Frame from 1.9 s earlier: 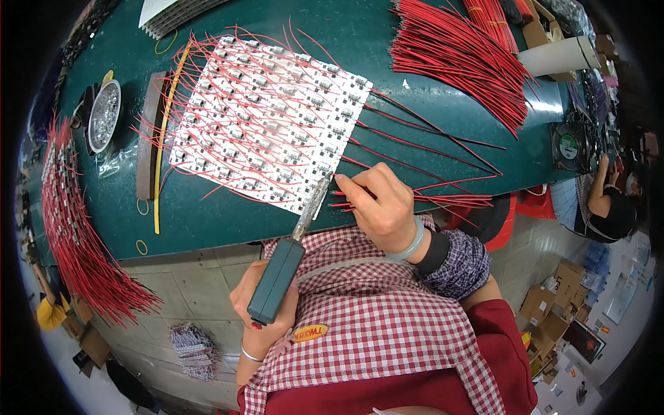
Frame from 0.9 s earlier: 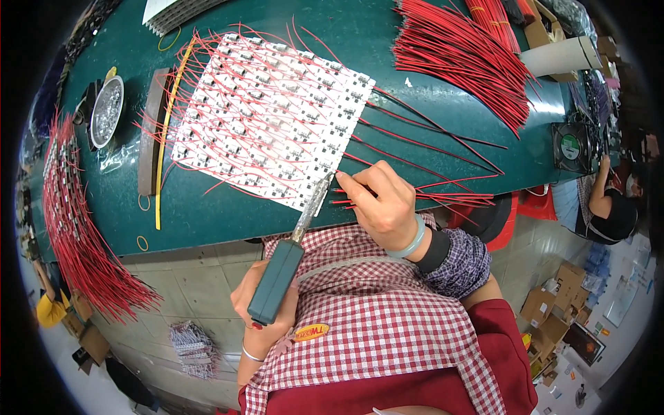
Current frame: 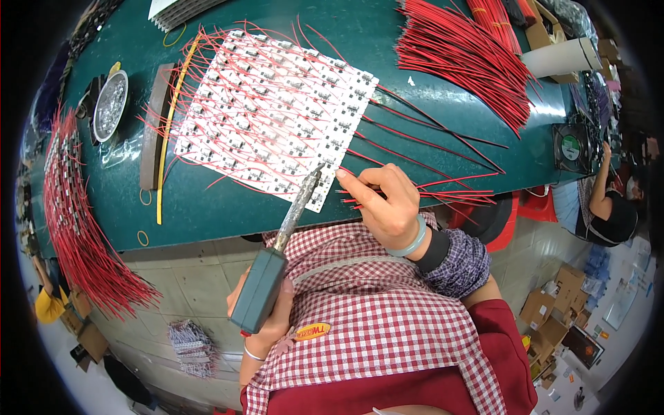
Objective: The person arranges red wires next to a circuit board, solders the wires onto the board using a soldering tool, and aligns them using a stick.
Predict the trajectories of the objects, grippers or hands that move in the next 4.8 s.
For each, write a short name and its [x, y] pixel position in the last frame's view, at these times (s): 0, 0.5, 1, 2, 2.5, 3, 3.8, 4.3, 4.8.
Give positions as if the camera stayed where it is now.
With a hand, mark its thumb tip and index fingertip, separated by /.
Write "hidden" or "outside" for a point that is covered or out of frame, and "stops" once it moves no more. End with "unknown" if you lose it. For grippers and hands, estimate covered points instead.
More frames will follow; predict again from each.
dark green soldering gun: [262, 280] [261, 279] [264, 280] [269, 281] [273, 278] [278, 276] [277, 278] [269, 285] [276, 275]
right hand: [357, 193]/[345, 172] [353, 192]/[340, 175] [354, 190]/[347, 183] [353, 195]/[345, 184] [351, 199]/[343, 185] [349, 205]/[341, 186] [347, 205]/[341, 187] [352, 201]/[338, 186] [347, 205]/[341, 186]

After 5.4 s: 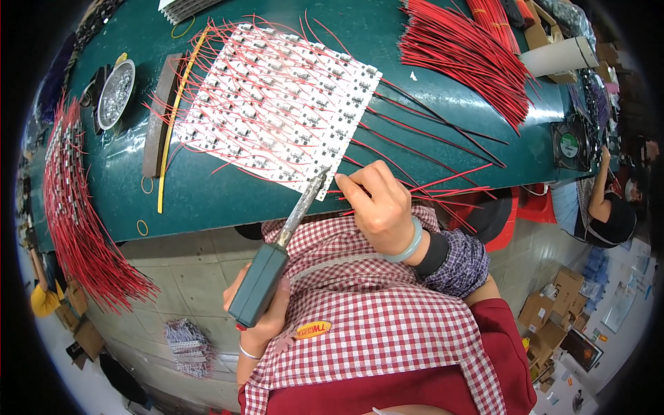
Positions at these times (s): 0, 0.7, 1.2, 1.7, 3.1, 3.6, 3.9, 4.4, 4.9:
dark green soldering gun: [262, 275] [251, 278] [258, 280] [270, 280] [272, 283] [272, 283] [269, 283] [272, 283] [253, 288]
left hand: [281, 281]/[273, 268] [274, 285]/[259, 263] [280, 287]/[265, 265] [283, 291]/[276, 282] [283, 295]/[277, 287] [283, 291]/[275, 282] [282, 290]/[275, 283] [282, 292]/[276, 286] [277, 293]/[264, 278]
right hand: [354, 194]/[343, 177] [352, 199]/[334, 180] [351, 208]/[337, 191] [355, 210]/[337, 192] [344, 211]/[335, 192] [353, 211]/[335, 192] [351, 208]/[335, 192] [350, 209]/[336, 193] [344, 209]/[337, 190]

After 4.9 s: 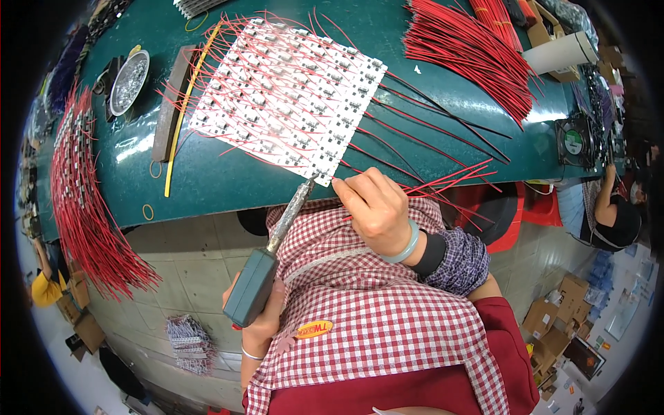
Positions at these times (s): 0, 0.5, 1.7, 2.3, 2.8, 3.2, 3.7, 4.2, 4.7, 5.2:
dark green soldering gun: [254, 278] [136, 240] [101, 174] stops
thin yellow stick: [185, 104] [185, 104] [185, 104] [177, 116] [179, 216] [223, 222] [255, 237] [257, 229] [267, 208] [272, 193]
small bunch of red and black wires: [419, 190] [424, 192] [405, 184] [405, 184] hidden hidden hidden hidden hidden hidden
left hand: [278, 285]/[266, 269] [169, 241]/[143, 226] [157, 163]/[150, 165] [171, 193]/[166, 194] [219, 291]/[217, 286] [229, 296]/[234, 296] [244, 298]/[249, 301] [244, 291]/[247, 296] [249, 275]/[249, 278] [251, 264]/[252, 266]
right hand: [347, 199]/[340, 180] [360, 198]/[343, 180] [352, 123]/[332, 66] [335, 129]/[327, 74] [315, 156]/[296, 125] [286, 165]/[290, 138] [291, 157]/[292, 143] [290, 153]/[289, 146] [321, 124]/[314, 113] [344, 133]/[334, 129]

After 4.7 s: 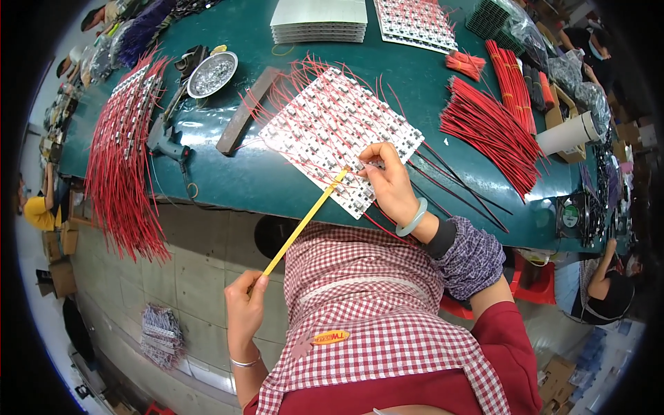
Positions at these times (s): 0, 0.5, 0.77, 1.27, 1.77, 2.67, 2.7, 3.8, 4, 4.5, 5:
thin yellow stick: [305, 221] [312, 210] [316, 197] [353, 155] [371, 148] [386, 160] [385, 161] [393, 151] [395, 152] [379, 168] [312, 83]
left hand: [265, 276]/[263, 279] [270, 267]/[269, 270] [275, 255]/[275, 257] [302, 207]/[301, 200] [317, 199]/[319, 191] [327, 223]/[345, 197] [326, 222]/[345, 196] [326, 221]/[341, 189] [327, 219]/[344, 189] [299, 241]/[317, 215] [269, 164]/[280, 130]
right hand: [365, 168]/[362, 157] [382, 179]/[375, 174] [378, 192]/[372, 193] [380, 195]/[374, 199] [405, 177]/[402, 171] [431, 142]/[417, 118] [430, 137]/[415, 111] [425, 202]/[416, 169] [397, 208]/[395, 171] [404, 196]/[393, 164] [473, 141]/[481, 111]

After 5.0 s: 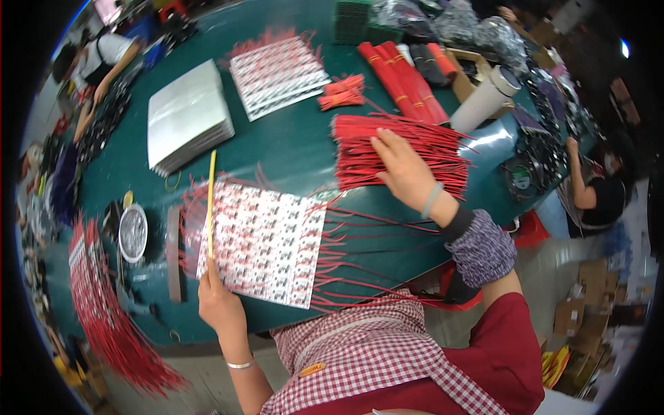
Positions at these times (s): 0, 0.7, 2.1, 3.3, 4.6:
dark green soldering gun: [126, 295] hidden hidden [149, 294] [223, 268]
thin yellow stick: [210, 207] [211, 225] stops
handful of red wires: hidden [417, 142] [388, 123] [418, 178] [390, 211]
left hand: [218, 288]/[209, 257] [161, 304]/[144, 295] [136, 329]/[131, 340] [173, 305]/[164, 285] [252, 292]/[232, 261]
right hand: [382, 171]/[376, 138] [375, 138]/[371, 131] [330, 163]/[329, 150] [347, 200]/[347, 193] [364, 221]/[341, 206]

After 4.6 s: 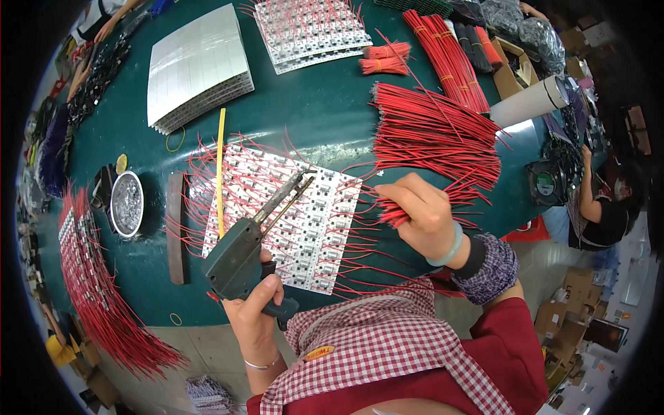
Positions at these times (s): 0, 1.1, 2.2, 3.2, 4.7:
dark green soldering gun: [239, 252] [272, 227] [266, 256] [264, 257] [296, 250]
handful of red wires: [434, 202] [410, 194] stops
left hand: [272, 280]/[247, 241] [307, 242]/[281, 210] [295, 275]/[273, 249] [292, 276]/[271, 252] [299, 264]/[297, 257]
right hand: [402, 207]/[383, 189] [367, 204]/[348, 183] [362, 196]/[356, 186] [367, 194]/[351, 181] [355, 196]/[351, 185]

